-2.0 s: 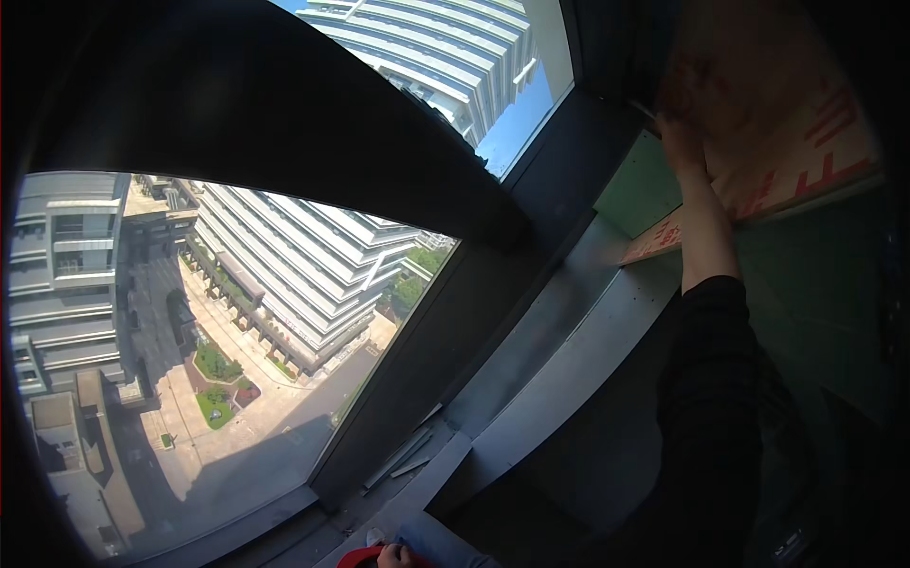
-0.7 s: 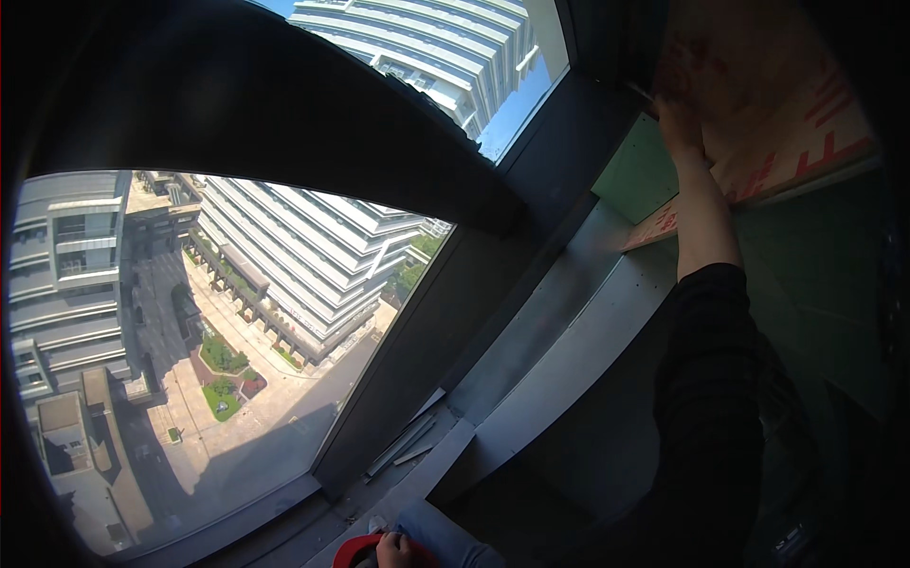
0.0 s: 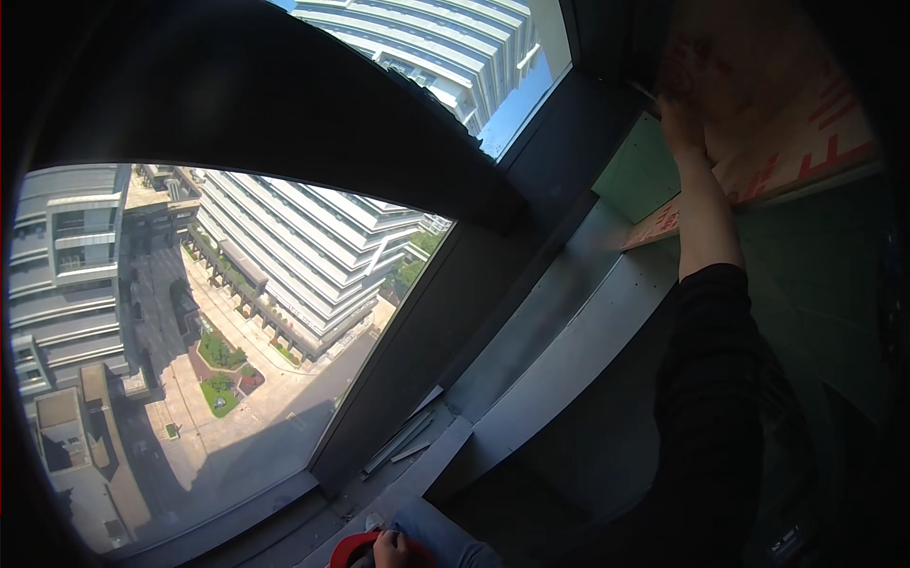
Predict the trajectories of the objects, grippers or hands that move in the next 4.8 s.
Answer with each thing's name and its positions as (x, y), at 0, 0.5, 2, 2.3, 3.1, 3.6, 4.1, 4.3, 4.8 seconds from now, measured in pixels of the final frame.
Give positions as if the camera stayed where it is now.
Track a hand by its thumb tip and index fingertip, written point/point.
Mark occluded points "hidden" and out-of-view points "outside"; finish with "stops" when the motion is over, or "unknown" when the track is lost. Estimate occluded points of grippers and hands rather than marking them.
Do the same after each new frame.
orange tape measure: (648, 94) (650, 95) (648, 93) (654, 96) (491, 439) outside outside outside outside
left hand: (402, 536)/(401, 536) (402, 537)/(399, 534) (401, 536)/(399, 533) (402, 534)/(400, 533) (422, 537)/(416, 534) (424, 563)/outside outside outside outside
right hand: (666, 107)/(663, 105) (668, 109)/(667, 107) (668, 108)/(665, 106) (673, 112)/(670, 110) (496, 387)/(488, 390) (422, 535)/(407, 530) (444, 514)/(433, 515) (450, 516)/(440, 520) (445, 524)/(435, 528)

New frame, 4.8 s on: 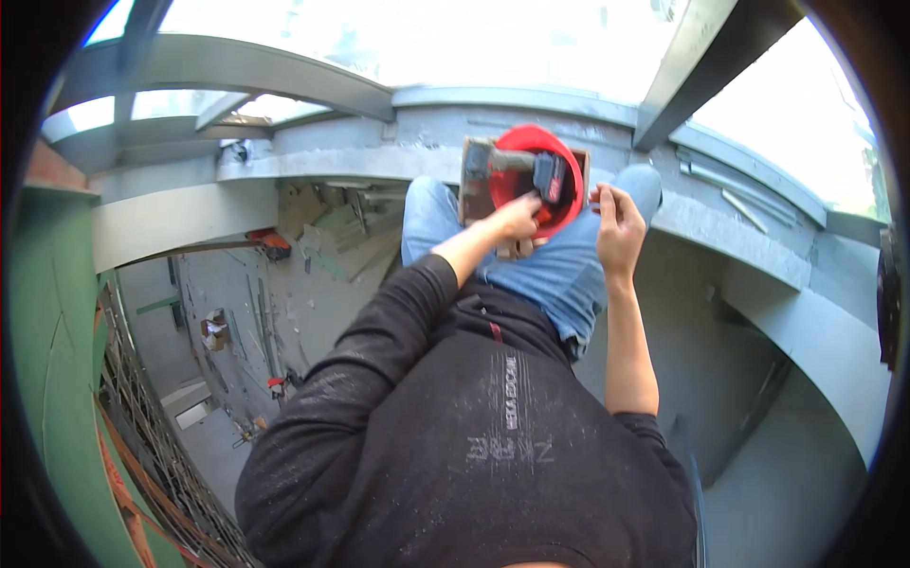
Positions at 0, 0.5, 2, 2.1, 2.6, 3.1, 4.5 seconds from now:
left hand: (535, 218)/(545, 205) (532, 221)/(536, 191) (543, 206)/(541, 203) (539, 196)/(536, 192) (545, 196)/(537, 189) (549, 194)/(544, 194) (539, 199)/(540, 201)
right hand: (607, 195)/(599, 188) (614, 192)/(605, 187) (563, 166)/(580, 143) (559, 166)/(576, 142) (560, 168)/(577, 145) stops

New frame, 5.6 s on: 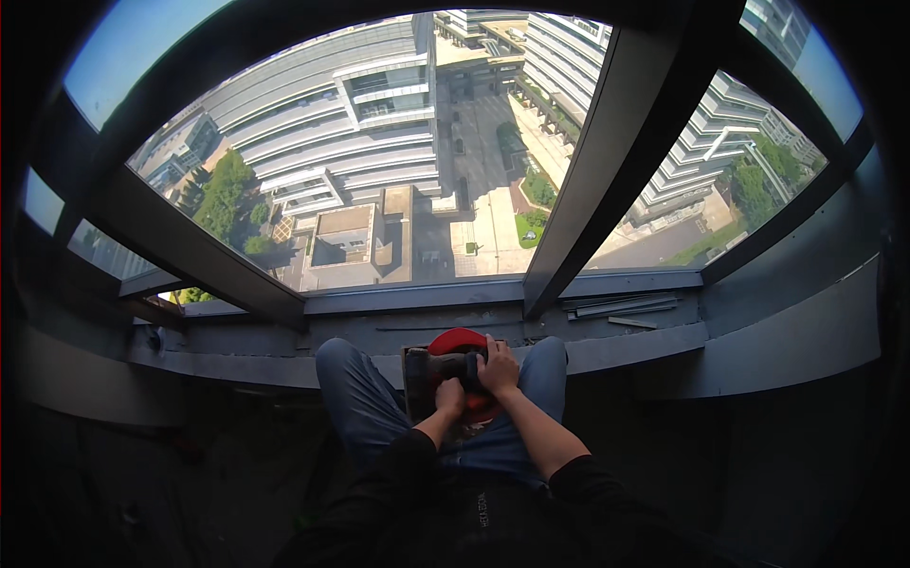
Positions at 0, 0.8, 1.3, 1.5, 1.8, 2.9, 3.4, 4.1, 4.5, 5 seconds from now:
left hand: (456, 388)/(455, 391) (502, 371)/(497, 371) (493, 332)/(491, 336) (476, 388)/(473, 391) (476, 385)/(479, 389) (472, 387)/(479, 388) (481, 375)/(485, 381) (496, 360)/(497, 364) (488, 368)/(491, 385) (472, 402)/(483, 405)
right hand: (479, 355)/(488, 334) (494, 372)/(505, 348) (491, 379)/(506, 351) (494, 370)/(508, 343) (494, 366)/(507, 340) (492, 365)/(503, 339) (497, 358)/(505, 335) (500, 347)/(512, 325) (504, 353)/(515, 327) (490, 358)/(504, 335)

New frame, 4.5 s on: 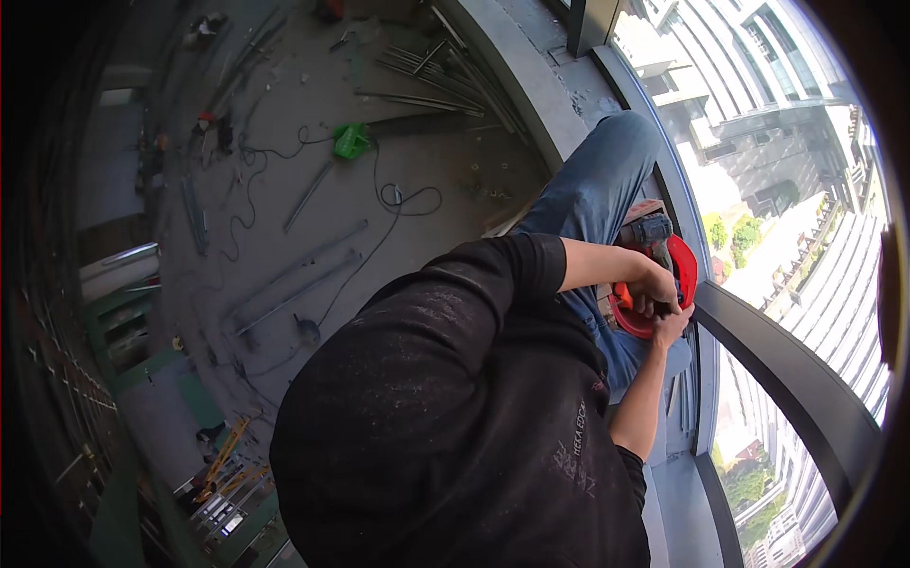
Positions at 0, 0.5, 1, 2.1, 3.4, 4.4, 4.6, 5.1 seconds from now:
left hand: (674, 310)/(660, 319) (642, 305)/(642, 318) (648, 272)/(646, 288) (654, 227)/(655, 239) (636, 265)/(633, 278) (638, 276)/(634, 288) stops
right hand: (668, 299)/(689, 303) (663, 289)/(685, 296) (659, 284)/(683, 292) (657, 269)/(672, 265) (603, 241)/(605, 243) (606, 240)/(608, 246) stops

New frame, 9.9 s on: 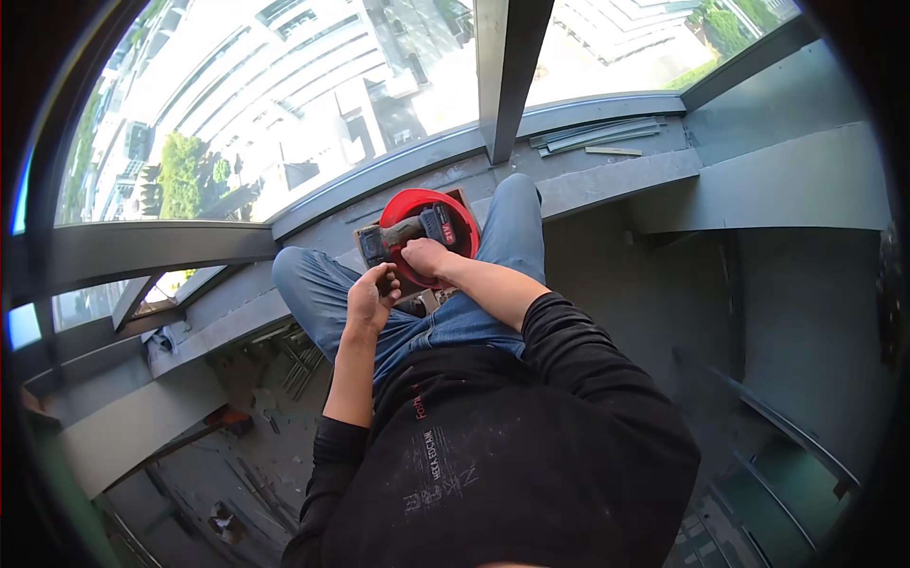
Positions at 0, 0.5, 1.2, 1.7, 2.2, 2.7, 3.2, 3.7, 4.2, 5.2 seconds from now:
left hand: (382, 261)/(395, 263) (378, 258)/(391, 257) (391, 264)/(403, 260) (400, 261)/(412, 255) (357, 252)/(364, 253) (379, 255)/(389, 255) (381, 256)/(388, 257) (390, 258)/(399, 252) (390, 249)/(412, 245) (383, 244)/(408, 242)
right hand: (412, 260)/(417, 260) (392, 257)/(387, 254) (395, 272)/(390, 270) (401, 272)/(393, 268) (400, 255)/(388, 251) (402, 249)/(392, 245) (398, 254)/(388, 250) (396, 260)/(386, 255) (401, 267)/(392, 261) (401, 274)/(390, 266)

